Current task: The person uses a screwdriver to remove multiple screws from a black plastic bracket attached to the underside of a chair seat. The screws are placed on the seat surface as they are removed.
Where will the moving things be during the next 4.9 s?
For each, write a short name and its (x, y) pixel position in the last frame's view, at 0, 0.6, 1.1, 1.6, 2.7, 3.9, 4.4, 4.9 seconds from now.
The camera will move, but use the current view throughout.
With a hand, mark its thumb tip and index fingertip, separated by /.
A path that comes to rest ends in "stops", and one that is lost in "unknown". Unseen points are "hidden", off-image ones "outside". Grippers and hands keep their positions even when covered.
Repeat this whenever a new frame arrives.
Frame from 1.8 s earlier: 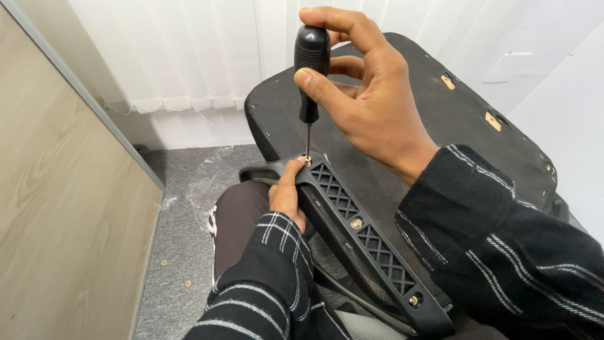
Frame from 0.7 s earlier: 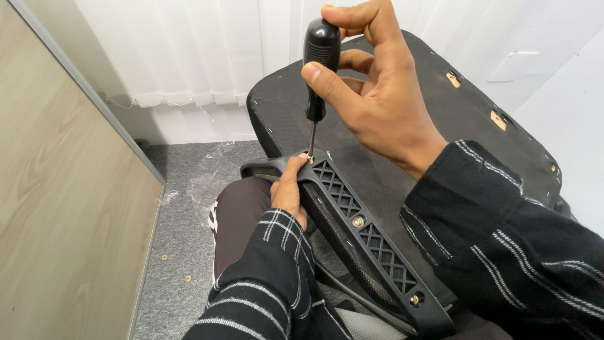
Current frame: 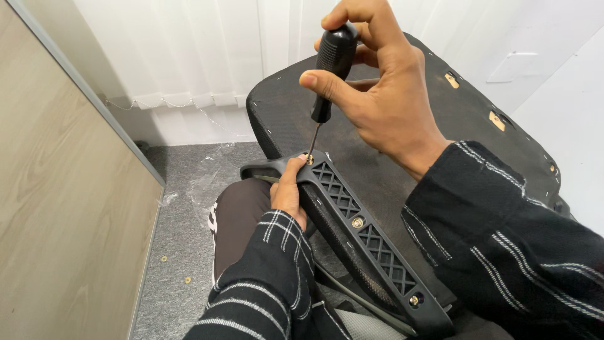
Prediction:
black-handled screwdriver: (329, 85) (317, 89) (308, 88) (328, 79) (309, 82) (306, 81) (317, 83) (300, 86)
right hand: (301, 81)/(324, 30) (306, 82)/(314, 33) (294, 80)/(295, 30) (325, 64)/(330, 15) (317, 70)/(305, 19) (312, 68)/(298, 19) (299, 79)/(316, 25) (303, 75)/(283, 21)

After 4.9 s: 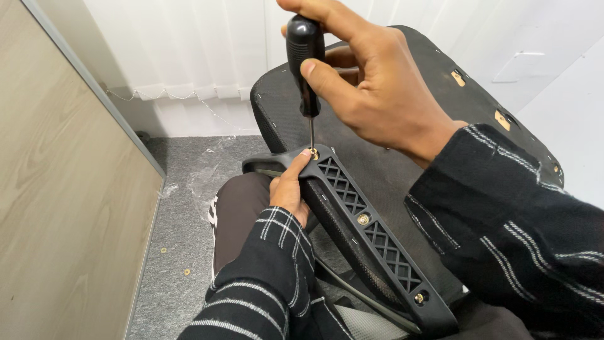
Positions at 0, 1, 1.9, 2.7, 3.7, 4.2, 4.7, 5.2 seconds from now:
black-handled screwdriver: (308, 77) (329, 77) (326, 74) (325, 84) (328, 87) (321, 85) stops
right hand: (311, 66)/(293, 8) (309, 62)/(327, 20) (333, 63)/(325, 18) (333, 83)/(325, 29) (304, 86)/(315, 42) (329, 83)/(315, 7) (308, 86)/(310, 36) (328, 78)/(308, 20)

